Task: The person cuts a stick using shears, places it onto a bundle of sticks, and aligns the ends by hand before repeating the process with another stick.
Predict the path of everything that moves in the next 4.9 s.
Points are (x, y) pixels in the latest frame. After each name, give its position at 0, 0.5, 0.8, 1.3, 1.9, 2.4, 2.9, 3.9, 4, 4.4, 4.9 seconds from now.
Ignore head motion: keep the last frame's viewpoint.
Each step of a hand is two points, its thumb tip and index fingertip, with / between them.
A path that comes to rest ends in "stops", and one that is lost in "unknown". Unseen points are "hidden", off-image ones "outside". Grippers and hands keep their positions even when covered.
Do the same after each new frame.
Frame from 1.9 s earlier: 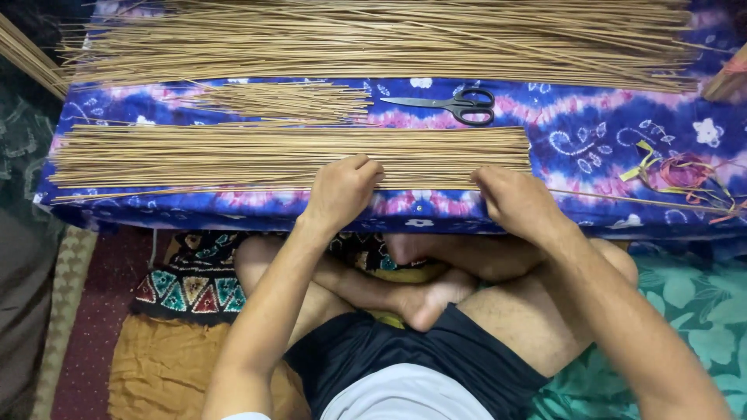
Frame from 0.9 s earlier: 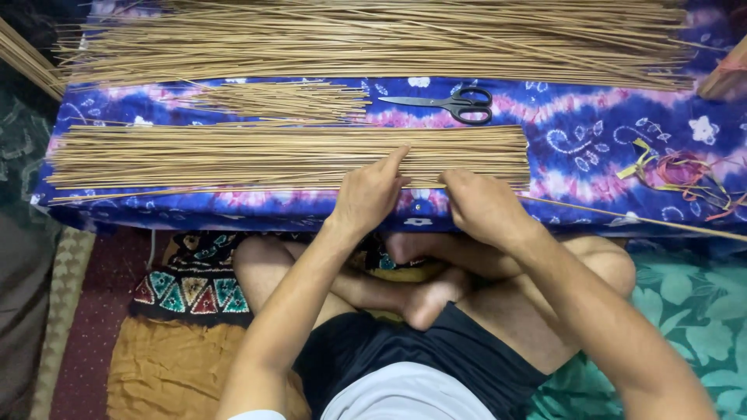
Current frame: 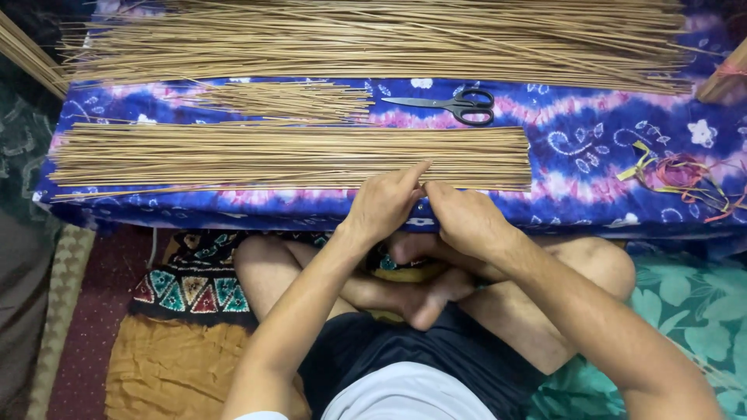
black-handled scissors: (449, 105) (449, 105) (449, 105) (446, 104) (447, 103) (457, 114) (442, 138) (429, 134) (430, 134) (430, 133) (453, 99)
thin tan stick: (543, 237) (497, 228) (489, 242) (459, 239) (453, 232) (460, 247) (458, 247) (458, 245) (458, 245) (458, 245) (476, 274)
left hand: (419, 193)/(428, 162) (405, 166)/(400, 153) (414, 158)/(414, 152) (389, 147)/(382, 143) (392, 147)/(386, 143) (392, 151)/(386, 147) (389, 154)/(388, 149) stops
right hand: (449, 221)/(432, 201) (467, 194)/(442, 178) (447, 191)/(424, 171) (476, 119)/(476, 106) (476, 113)/(473, 99) (484, 131)/(489, 114) (437, 167)/(479, 150) (431, 161)/(465, 139) (432, 160)/(464, 138) (428, 163)/(471, 133) (471, 113)/(483, 99)

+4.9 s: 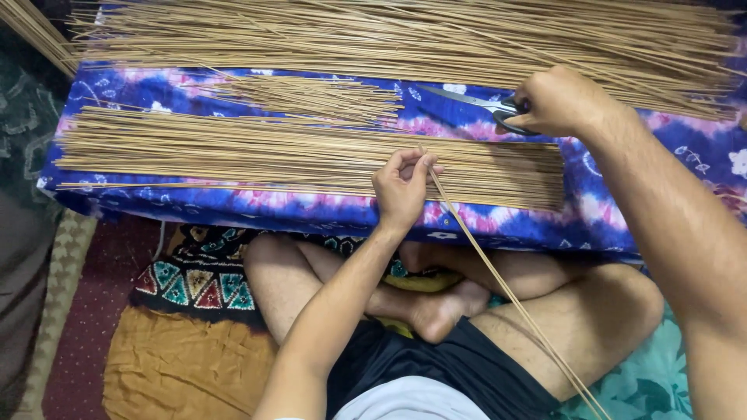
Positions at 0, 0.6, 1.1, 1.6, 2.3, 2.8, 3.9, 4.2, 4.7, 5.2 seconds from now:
thin tan stick: (508, 292) (520, 243) (541, 177) (575, 192) (479, 174) (396, 158) (332, 148) (334, 149) (331, 150) hidden
left hand: (430, 161)/(427, 157) (402, 110)/(392, 110) (321, 113)/(300, 110) (442, 164)/(440, 165) (450, 175)/(447, 175) (404, 162)/(404, 161) (440, 155)/(438, 157) (438, 156)/(435, 151) (435, 160)/(433, 149) (439, 172)/(438, 143)
right hand: (510, 123)/(523, 110) (459, 167)/(446, 180) (495, 165)/(495, 174) (472, 177)/(468, 175) (475, 182)/(478, 183) (514, 174)/(514, 173) (559, 168)/(566, 161) (555, 168)/(563, 161) (574, 172)/(572, 158) (574, 176)/(574, 160)

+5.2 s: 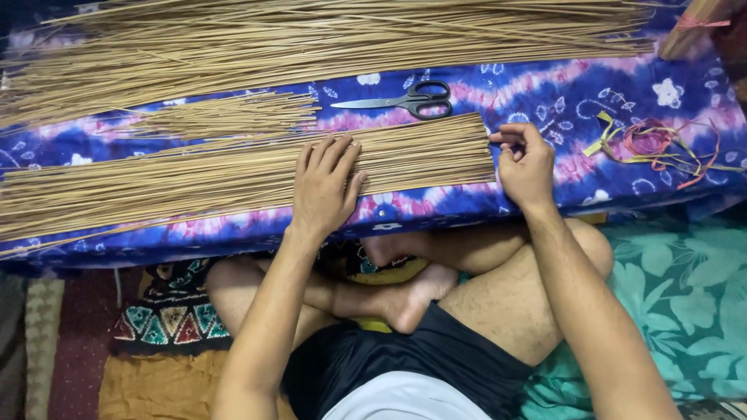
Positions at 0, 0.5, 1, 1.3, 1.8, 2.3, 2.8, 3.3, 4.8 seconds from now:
left hand: (366, 172)/(358, 144) (281, 157)/(273, 135) (125, 130)/(124, 119) (139, 111)/(141, 108) (143, 107)/(141, 108) (191, 112)/(190, 114) (166, 85)/(169, 82) (169, 81)/(167, 80) (190, 101)/(194, 92)
right hand: (505, 149)/(500, 134) (452, 127)/(442, 117) (226, 91)/(232, 93) (196, 68)/(202, 67) (201, 51)/(202, 53) (244, 108)/(248, 109) (214, 78)/(215, 77) (216, 79)/(221, 77) (204, 81)/(206, 75)

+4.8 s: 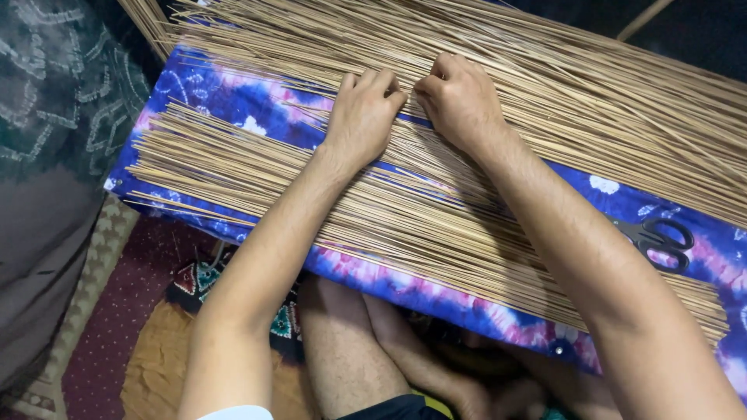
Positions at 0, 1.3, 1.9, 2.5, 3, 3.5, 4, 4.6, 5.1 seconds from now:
thin tan stick: hidden (422, 93) (432, 95) (433, 126) (433, 136) (454, 158) (412, 172) (365, 183) (364, 192)
left hand: (387, 108)/(395, 99) (377, 107)/(390, 96) (408, 79)/(401, 65) (414, 142)/(410, 134) (440, 154)/(449, 143) (432, 155)/(439, 159) (534, 190)/(533, 195) (504, 206)/(512, 220) (490, 212)/(497, 223)
right hand: (416, 94)/(422, 88) (435, 86)/(436, 90) (442, 95)/(442, 96) (473, 116)/(469, 115) (498, 141)/(494, 134) (579, 179)/(577, 174) (597, 193)/(598, 190) (651, 229)/(650, 225) (680, 256)/(682, 253)

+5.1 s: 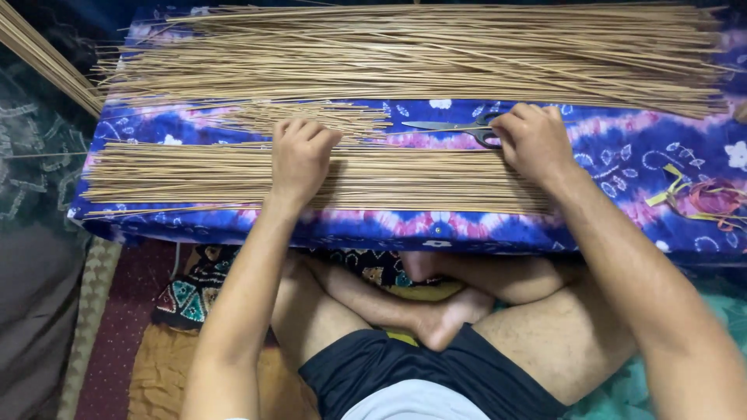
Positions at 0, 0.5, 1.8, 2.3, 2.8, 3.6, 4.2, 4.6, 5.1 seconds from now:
thin tan stick: (239, 144) (262, 157) (291, 160) (286, 160) (289, 188) (292, 204) (297, 209) (288, 192) (306, 178)
left hand: (335, 133)/(340, 139) (414, 147)/(415, 156) (433, 170)/(430, 160) (430, 161)/(434, 157) (439, 172)/(441, 174) (432, 183)/(435, 187) (427, 187)/(430, 193) (437, 193)/(435, 199) (435, 179)/(432, 179)
right hand: (497, 131)/(497, 128) (472, 156)/(469, 153) (539, 167)/(537, 164) (553, 169)/(549, 162) (563, 155)/(566, 145) (558, 167)/(569, 151) (549, 169)/(565, 156) (517, 180)/(523, 153) (487, 188)/(479, 183)

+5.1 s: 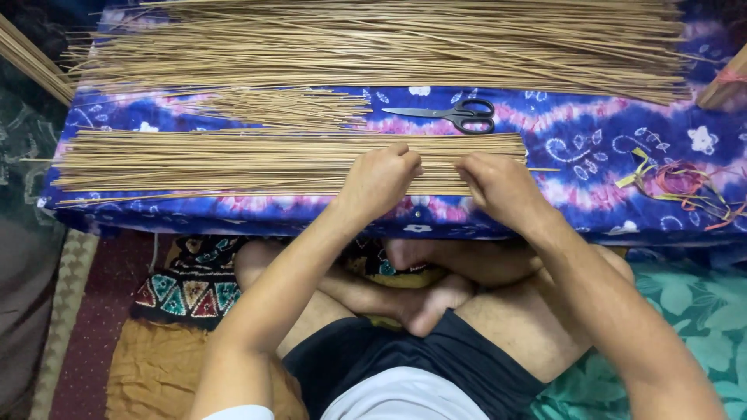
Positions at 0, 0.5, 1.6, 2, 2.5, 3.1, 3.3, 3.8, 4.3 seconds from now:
thin tan stick: (286, 166) (327, 161) (444, 170) (465, 182) (508, 188) (463, 186) (464, 184) (440, 186) (425, 197)
left hand: (415, 167)/(413, 166) (415, 162)/(411, 168) (382, 167)/(380, 168) (413, 169)/(409, 174) (397, 168)/(392, 171) (383, 159)/(380, 160) (374, 141)/(374, 132) (389, 141)/(389, 128) (378, 137)/(375, 133)
right hand: (466, 174)/(458, 170) (439, 173)/(436, 171) (491, 182)/(484, 174) (440, 192)/(437, 182) (481, 191)/(473, 185) (488, 203)/(462, 189) (486, 193)/(459, 188) (453, 194)/(432, 179) (438, 196)/(426, 185)

